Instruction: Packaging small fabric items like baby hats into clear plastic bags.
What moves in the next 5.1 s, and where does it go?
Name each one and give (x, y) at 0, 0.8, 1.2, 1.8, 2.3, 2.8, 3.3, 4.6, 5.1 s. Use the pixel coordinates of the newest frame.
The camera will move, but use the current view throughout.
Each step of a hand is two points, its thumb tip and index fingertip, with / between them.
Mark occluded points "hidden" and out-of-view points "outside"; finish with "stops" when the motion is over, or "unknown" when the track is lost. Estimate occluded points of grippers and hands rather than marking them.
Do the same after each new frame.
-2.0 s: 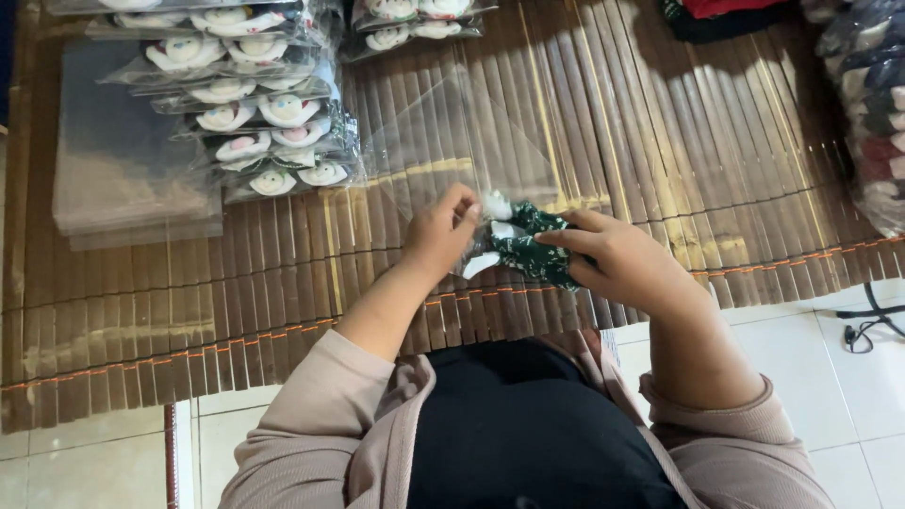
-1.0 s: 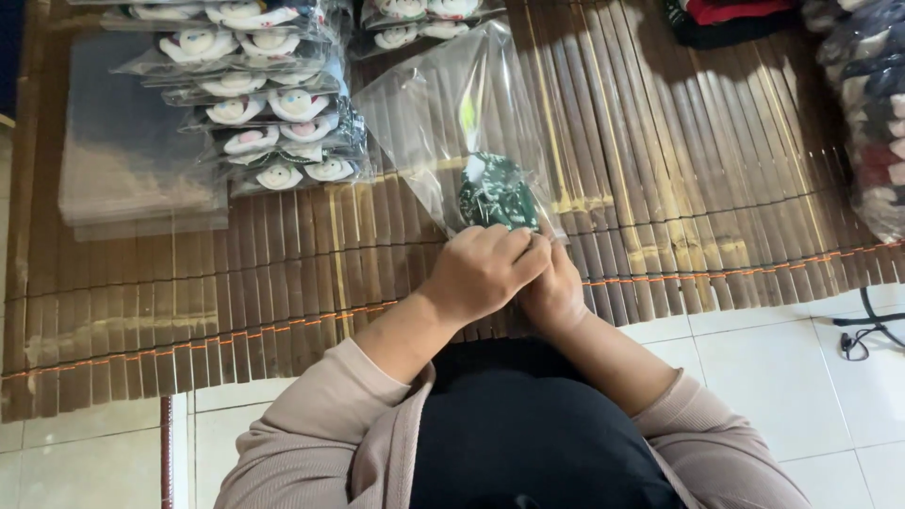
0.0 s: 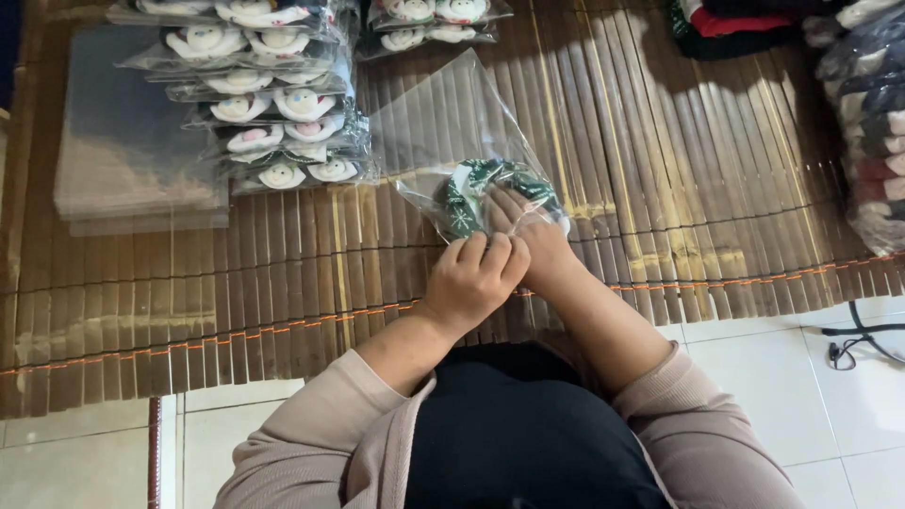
green patterned baby hat and booties set: (495, 195) (497, 204) (501, 201) (500, 205) (481, 167) (472, 161) (461, 143) (462, 150) (459, 151)
clear plastic bag: (467, 156) (463, 167) (467, 172) (473, 174) (459, 151) (458, 143) (455, 141) (469, 178) (464, 183)
left hand: (515, 238)/(510, 237) (509, 240)/(508, 235) (510, 242)/(510, 236) (517, 247)/(527, 221) (481, 230)/(496, 200) (484, 242)/(509, 210) (484, 243)/(505, 211) (482, 280)/(505, 250) (450, 277)/(481, 245)
right hand: (492, 231)/(478, 195) (470, 215)/(483, 164) (450, 216)/(481, 159) (492, 294)/(496, 260) (472, 241)/(470, 197) (477, 247)/(466, 205) (457, 222)/(453, 178) (454, 240)/(443, 200) (520, 305)/(508, 300)

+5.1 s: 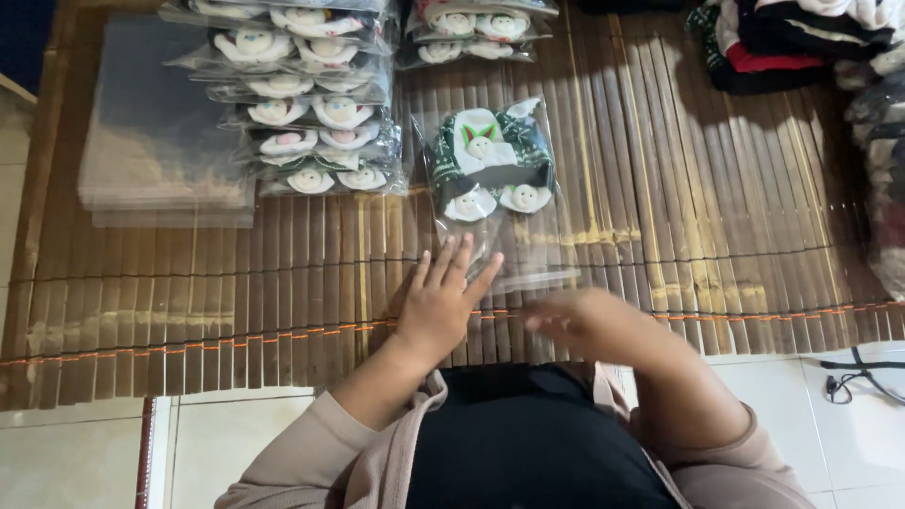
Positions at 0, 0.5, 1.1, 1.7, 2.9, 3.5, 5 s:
green patterned baby hat and booties set: (491, 158) (491, 158) (504, 187) (498, 182) (503, 181) stops
clear plastic bag: (492, 191) (491, 192) (507, 222) stops
left hand: (469, 283)/(504, 255) (450, 274)/(469, 258) (478, 263)/(476, 229) (516, 201)/(486, 132) (442, 195)/(422, 187) (436, 230)/(425, 212) (439, 239)/(433, 223)
right hand: (539, 318)/(526, 311) (566, 246)/(583, 228) (582, 211)/(581, 195) (508, 186)/(518, 141) (585, 214)/(587, 203) (579, 240)/(581, 227) (573, 251)/(575, 237)

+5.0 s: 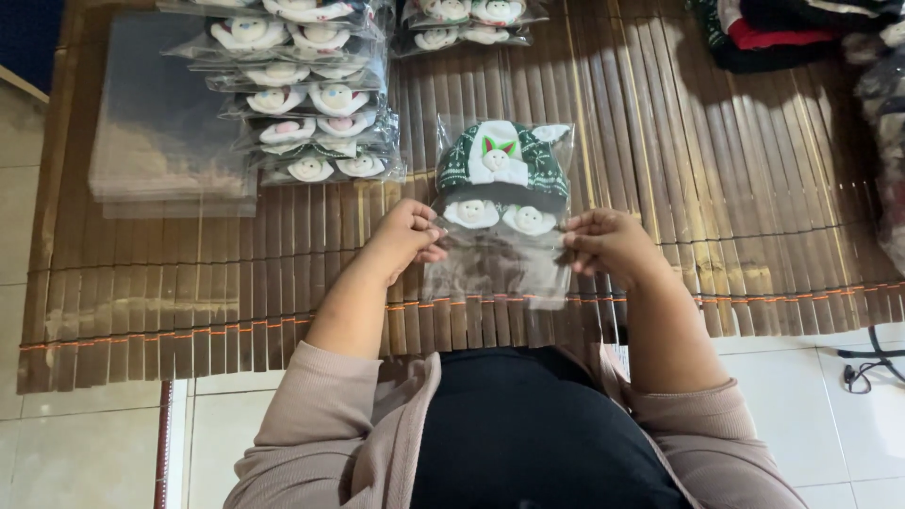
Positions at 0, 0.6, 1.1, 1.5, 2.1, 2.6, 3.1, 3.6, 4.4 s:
green patterned baby hat and booties set: (502, 175) (512, 164) (513, 191) (511, 185) (507, 185) (507, 187) (507, 188) (503, 204) (495, 175)
clear plastic bag: (501, 212) (512, 168) (512, 192) (508, 187) (507, 187) (507, 189) (507, 189) (503, 206) (495, 178)
left hand: (436, 232)/(431, 216) (440, 217)/(442, 183) (442, 252)/(444, 229) (465, 188)/(471, 158) (506, 178)/(493, 132) (505, 180)/(492, 134) (504, 180)/(491, 133) (498, 198)/(471, 151) (433, 264)/(412, 216)
right hand: (569, 240)/(572, 226) (589, 214)/(600, 187) (577, 261)/(580, 225) (560, 176)/(559, 148) (511, 173)/(518, 132) (512, 173)/(516, 134) (511, 173)/(515, 135) (514, 218)/(517, 173) (483, 234)/(465, 194)

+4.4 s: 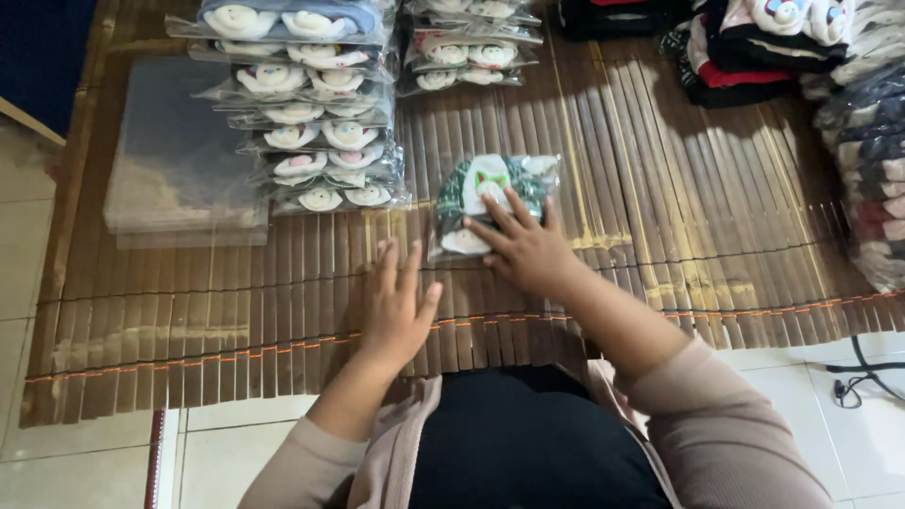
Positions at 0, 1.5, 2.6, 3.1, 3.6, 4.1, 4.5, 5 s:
green patterned baby hat and booties set: (495, 202) (459, 138) stops
clear plastic bag: (495, 205) (462, 141) stops
white and pink baby hat with ears: (785, 31) (785, 31) (791, 9) (676, 115) (541, 242) (515, 258) (510, 265) (510, 265)
white baby bootie with mouse face: (781, 14) (781, 14) outside (667, 117) (514, 267) (480, 277) (481, 277) (417, 257)
white baby bootie with mouse face: (831, 18) (831, 18) outside (713, 103) (576, 233) (548, 252) (538, 248) (595, 234)
left hand: (440, 288)/(419, 243) (382, 315)/(358, 271) (385, 315)/(364, 270) (386, 313)/(364, 269) (384, 312)/(362, 267) (446, 309)/(436, 263) (480, 293)/(475, 261) (414, 299)/(435, 271)
right hand: (485, 259)/(467, 221) (681, 57)/outside (819, 22)/outside unknown

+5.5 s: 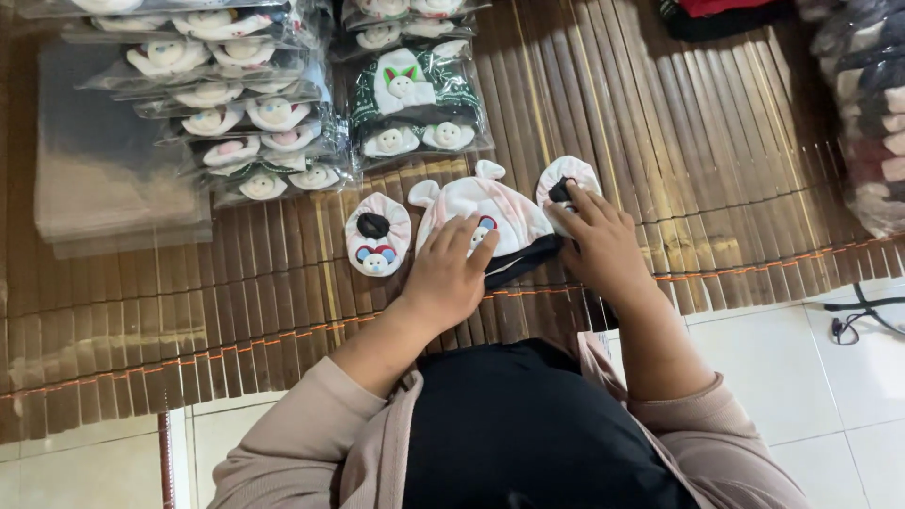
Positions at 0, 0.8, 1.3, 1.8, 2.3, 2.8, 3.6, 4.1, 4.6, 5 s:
white and pink baby hat with ears: (484, 226) (477, 222) (480, 208) stops
white baby bootie with mouse face: (378, 235) (378, 235) (378, 235) (378, 235) (378, 235) (377, 229) (518, 212) (481, 258) (466, 270) (451, 274)
white baby bootie with mouse face: (567, 187) (574, 186) (504, 242) (530, 233) (533, 245) (535, 257) stops
left hand: (478, 271)/(496, 230) (480, 239)/(484, 241) (481, 208)/(478, 203) (492, 220)/(496, 216) (481, 245)/(487, 236) (462, 272)/(459, 256) (451, 238)/(445, 228) (454, 243)/(457, 234) (434, 255)/(437, 248) (423, 256)/(429, 248)
right hand: (567, 246)/(548, 207) (583, 222)/(573, 195) (518, 260)/(516, 245) (518, 261)/(510, 244) (514, 266)/(509, 246) (379, 285)/(352, 236) (513, 244)/(515, 202) (459, 294)/(457, 264) (454, 308)/(447, 273) (466, 300)/(458, 275)

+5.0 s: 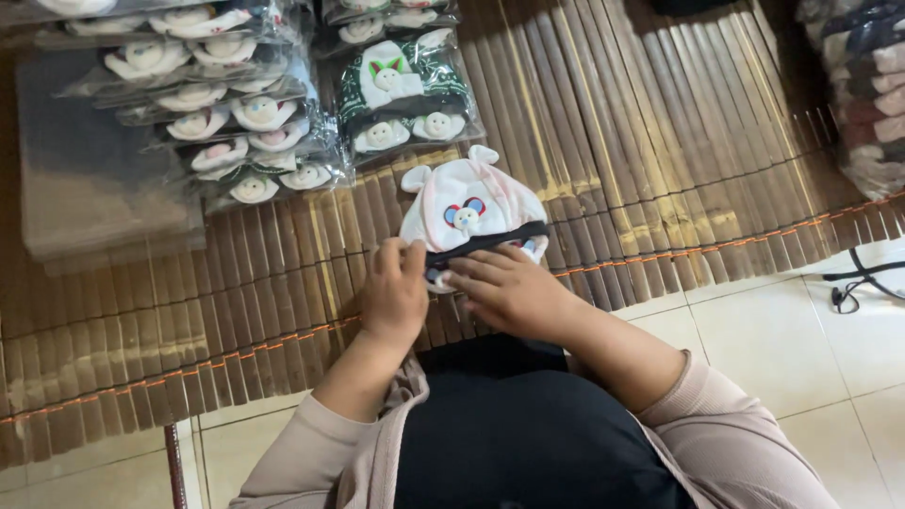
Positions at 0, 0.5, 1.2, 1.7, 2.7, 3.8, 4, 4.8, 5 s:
white and pink baby hat with ears: (471, 212) (466, 214) (463, 222) (461, 224) (452, 228) (451, 235) (456, 238) (457, 228) (457, 227)
white baby bootie with mouse face: (532, 247) (506, 262) (497, 285) stops
left hand: (415, 258)/(420, 250) (419, 264)/(423, 257) (411, 268)/(411, 276) (454, 279)/(461, 252) (466, 281)/(466, 257) (460, 271)/(432, 209) (431, 250)/(402, 207) (436, 244)/(402, 236) (434, 253)/(398, 226)
right hand: (460, 301)/(451, 276) (502, 276)/(492, 264) (530, 251)/(527, 249) (515, 187)/(514, 173) (428, 188)/(432, 169) (464, 267)/(447, 226) (488, 243)/(480, 204) (479, 237)/(510, 203) (485, 240)/(508, 198)

